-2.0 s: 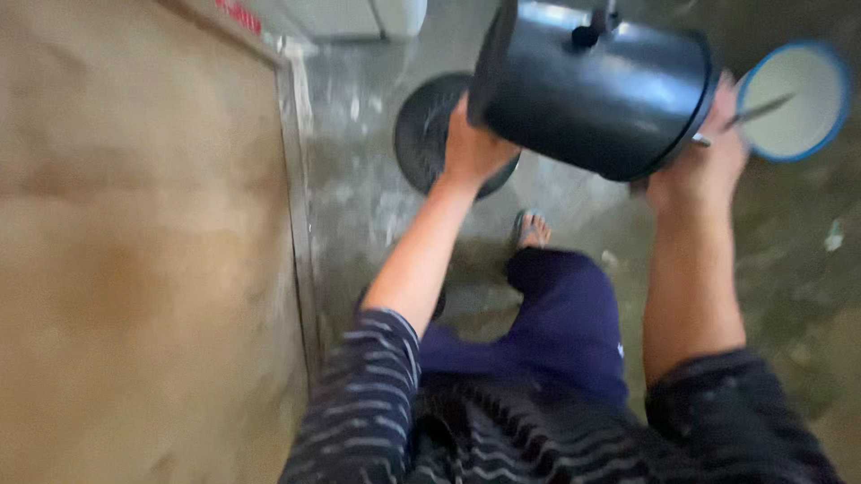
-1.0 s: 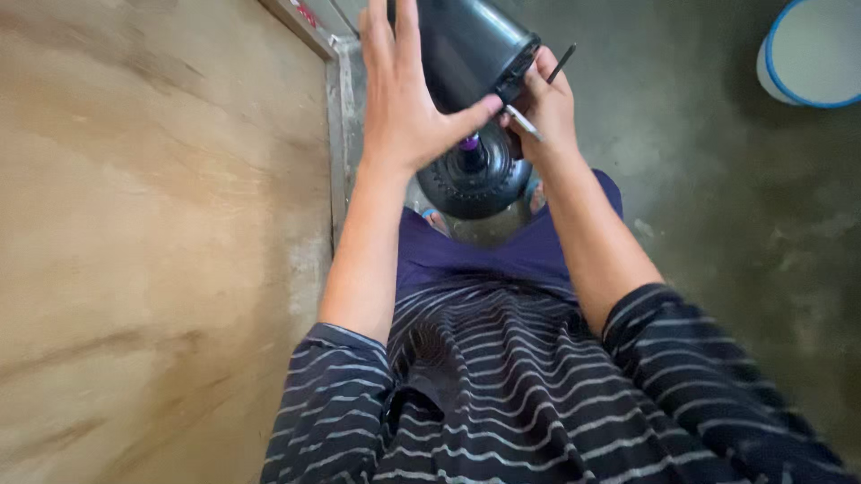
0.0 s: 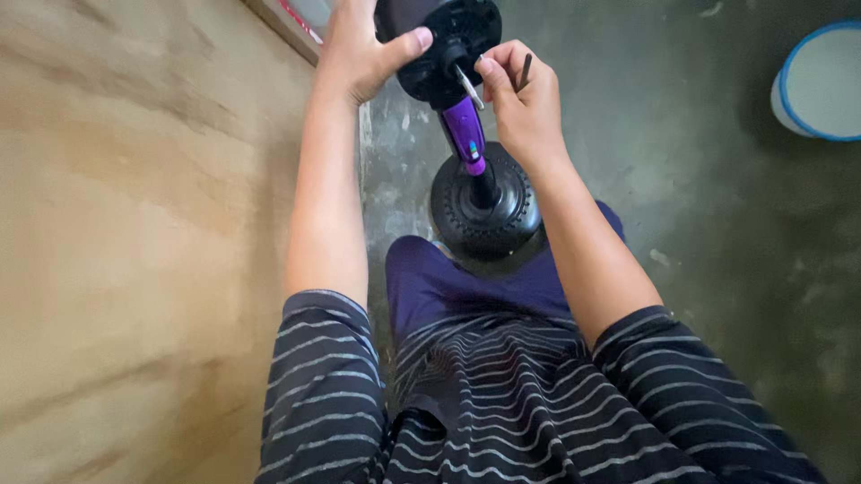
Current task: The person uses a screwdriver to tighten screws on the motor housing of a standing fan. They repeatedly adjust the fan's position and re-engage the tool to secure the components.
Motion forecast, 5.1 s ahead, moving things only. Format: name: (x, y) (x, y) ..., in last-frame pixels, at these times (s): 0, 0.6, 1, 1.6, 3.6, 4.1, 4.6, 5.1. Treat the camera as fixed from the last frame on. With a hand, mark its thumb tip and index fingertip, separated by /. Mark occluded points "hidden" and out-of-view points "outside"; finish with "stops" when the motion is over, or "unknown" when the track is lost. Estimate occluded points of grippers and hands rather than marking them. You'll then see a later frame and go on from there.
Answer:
black and purple standing fan: (460, 121) (458, 110) (458, 92) (453, 82) (462, 86) (457, 110) (451, 136) (444, 165)
T-handle screwdriver: (522, 81) (517, 39) (510, 28) (514, 8) (534, 36) (549, 27) (541, 84) (483, 208)
small silver screw: (482, 58) (469, 21) (462, 8) outside (469, 11) (470, 21) (474, 59) (459, 193)
left hand: (426, 43)/outside (403, 18)/outside outside outside (375, 29)/(345, 11) unknown
right hand: (484, 58)/(482, 71) (473, 20)/(472, 39) (468, 8)/(467, 31) outside (468, 21)/(482, 15) (483, 40)/(489, 29) (473, 71)/(483, 66) (455, 210)/(463, 208)

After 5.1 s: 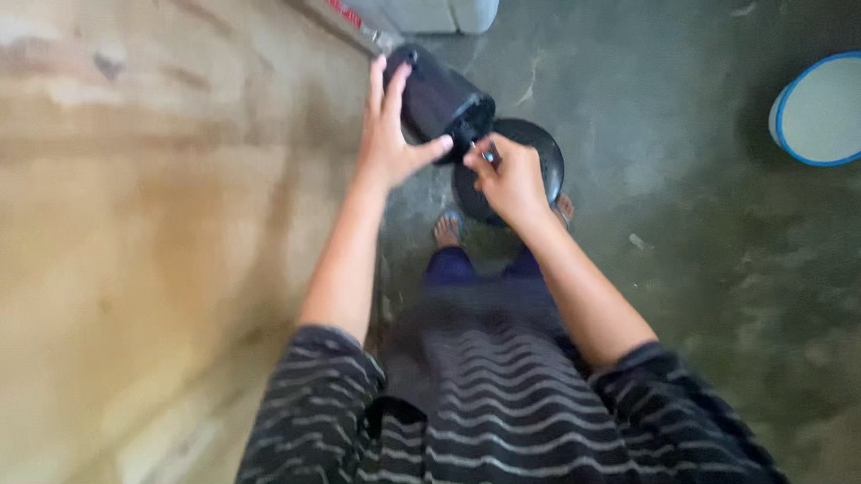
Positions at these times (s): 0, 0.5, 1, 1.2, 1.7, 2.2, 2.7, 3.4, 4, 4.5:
black and purple standing fan: (464, 124) (448, 160) (478, 146) (483, 148) (481, 155) (483, 136) (499, 122) (483, 127) stops
T-handle screwdriver: (490, 157) (474, 195) (500, 208) (510, 212) (532, 223) (505, 149) (489, 114) (492, 121) (544, 162) (517, 167)
small silver screw: (474, 145) hidden hidden hidden (497, 215) (476, 135) (475, 124) (472, 109) (509, 143) (483, 145)
left hand: (451, 141)/(407, 62) (412, 77)/(399, 59) (379, 83)/(388, 73) (371, 96)/(380, 88) (358, 108)/(370, 98) (362, 74)/(374, 69) (395, 49)/(411, 46) (367, 61)/(375, 66) (368, 70)/(376, 71) (369, 69)/(378, 69)
right hand: (470, 158)/(476, 156) (451, 196)/(461, 192) (483, 175)/(494, 173) (498, 178)/(505, 180) (497, 218)/(500, 217) (477, 140)/(483, 141) (469, 105)/(476, 109) (473, 113)/(480, 111) (508, 149)/(513, 149) (482, 150)/(488, 143)

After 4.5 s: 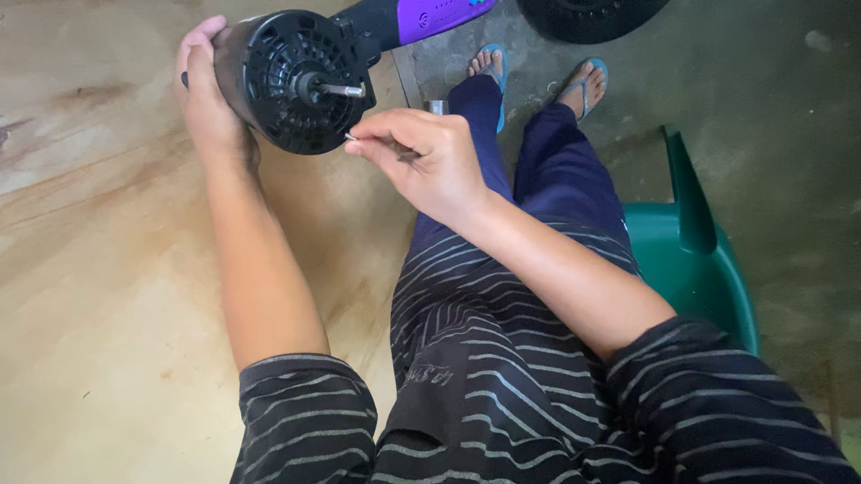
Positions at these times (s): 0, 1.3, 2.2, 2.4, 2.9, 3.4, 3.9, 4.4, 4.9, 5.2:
black and purple standing fan: (414, 19) (418, 15) (436, 62) (444, 67) (409, 99) (397, 124) (396, 127) (390, 130) stops
T-handle screwdriver: (417, 145) (394, 140) (424, 199) (446, 195) (422, 244) (422, 254) (425, 266) (427, 249) (508, 213) (491, 255)
small silver screw: (350, 136) (328, 115) (383, 143) (403, 158) (376, 212) (373, 232) (372, 231) (369, 231) hidden hidden
left hand: (194, 40)/(217, 22) (240, 59)/(259, 42) (292, 102)/(301, 91) (326, 136)/(328, 118) (347, 208)/(337, 184) (377, 221)/(331, 190) (370, 216)/(337, 182) stops
right hand: (352, 144)/(356, 130) (340, 125)/(334, 109) (387, 203)/(380, 150) (398, 204)/(402, 167) (388, 258)/(382, 223) (401, 268)/(374, 235) (422, 262)/(370, 239) (408, 254)/(370, 230) (469, 178)/(458, 202) (489, 222)/(463, 244)

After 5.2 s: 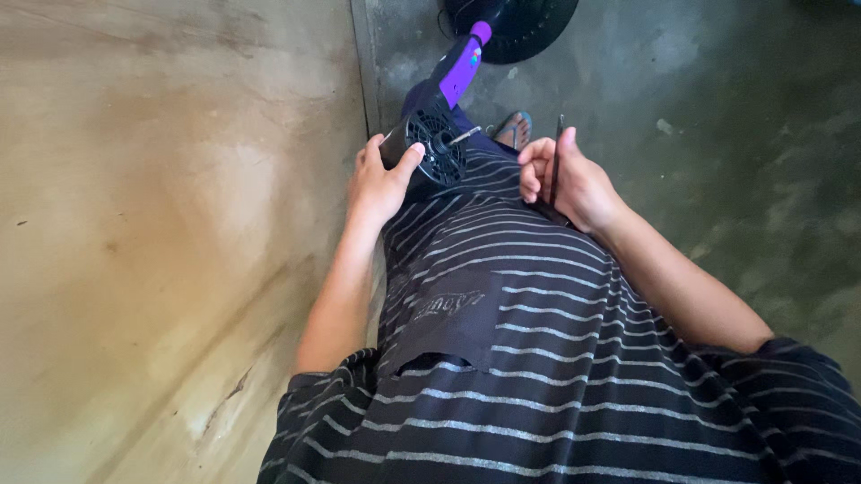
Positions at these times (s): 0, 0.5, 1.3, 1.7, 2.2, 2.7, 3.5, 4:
T-handle screwdriver: (556, 168) (522, 133) (483, 129) (486, 130) (486, 130) (484, 126) (495, 117) (499, 100)
left hand: (419, 148)/(375, 133) (425, 145)/(377, 129) (432, 146)/(379, 127) (432, 145)/(379, 126) (433, 144)/(380, 125) (435, 144)/(381, 124) (441, 132)/(380, 117) (446, 123)/(385, 113)
right hand: (565, 132)/(527, 163) (524, 144)/(520, 134) (489, 143)/(488, 138) (494, 143)/(493, 137) (495, 142)/(492, 137) (492, 145)/(493, 137) (483, 143)/(487, 130) (483, 134)/(486, 125)

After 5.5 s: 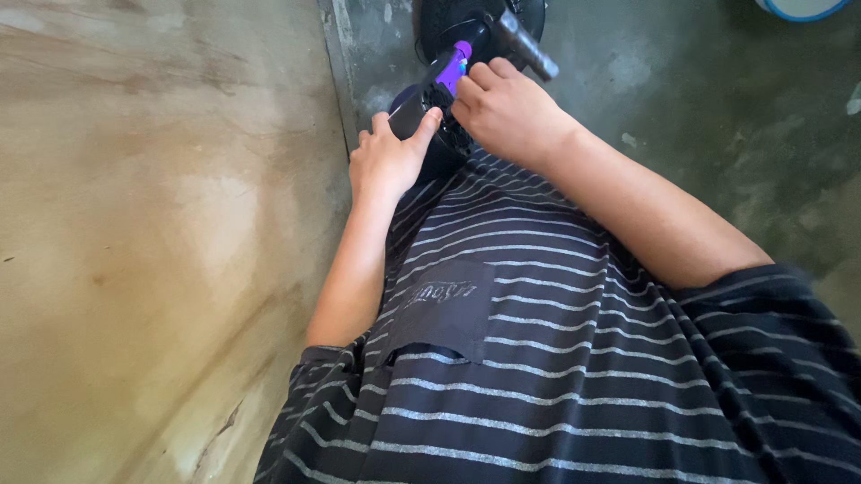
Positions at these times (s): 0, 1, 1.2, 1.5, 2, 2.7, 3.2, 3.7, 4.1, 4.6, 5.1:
left hand: (439, 114)/(379, 120) (443, 114)/(383, 120) (443, 115)/(384, 121) (444, 115)/(384, 121) (443, 112)/(386, 123) (447, 110)/(389, 121) (446, 114)/(388, 118) (445, 111)/(389, 118) (444, 104)/(389, 116) stops
right hand: (473, 118)/(472, 109) (470, 119)/(472, 114) (467, 117)/(476, 112) (479, 118)/(483, 117) (475, 119)/(476, 113) (482, 116)/(475, 108) (471, 116)/(471, 107) (475, 117)/(478, 112) (474, 110)/(478, 102) (478, 107)/(471, 91) (481, 110)/(481, 102)

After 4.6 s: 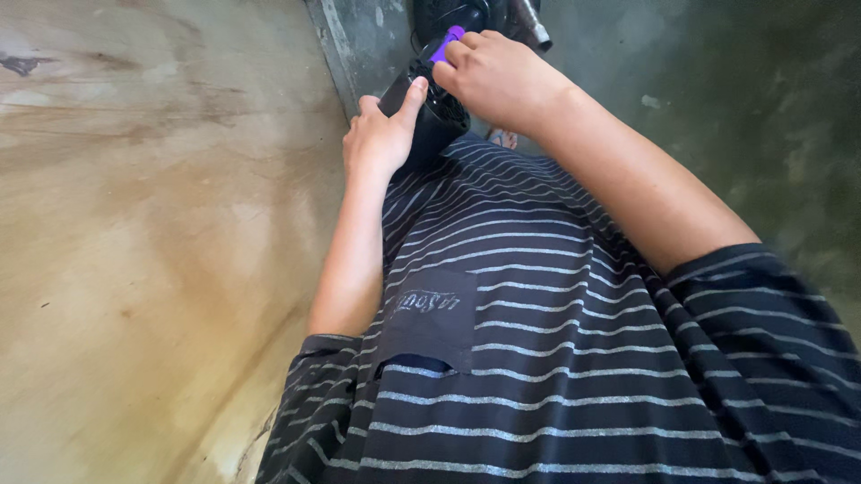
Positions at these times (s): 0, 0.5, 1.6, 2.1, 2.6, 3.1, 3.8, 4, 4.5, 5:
black and purple standing fan: (428, 65) (428, 61) (424, 66) (424, 65) (424, 65) (428, 64) (435, 65) (449, 63) (496, 34) (491, 7)
T-handle screwdriver: (484, 51) (482, 49) (483, 48) (482, 48) (481, 45) (485, 46) (569, 140) (558, 144) (588, 152) hidden
left hand: (422, 83)/(376, 105) (424, 83)/(375, 105) (425, 80)/(374, 105) (424, 81)/(375, 105) (425, 81)/(376, 105) (427, 82)/(379, 106) (414, 120)/(364, 110) (424, 130)/(367, 107) (472, 43)/(415, 10) outside
right hand: (461, 87)/(452, 72) (464, 90)/(463, 82) (457, 90)/(454, 82) (460, 84)/(451, 70) (459, 85)/(458, 78) (465, 84)/(466, 79) (566, 126)/(556, 129) (547, 158)/(543, 148) (601, 141)/(574, 154) (617, 159)/(615, 160)

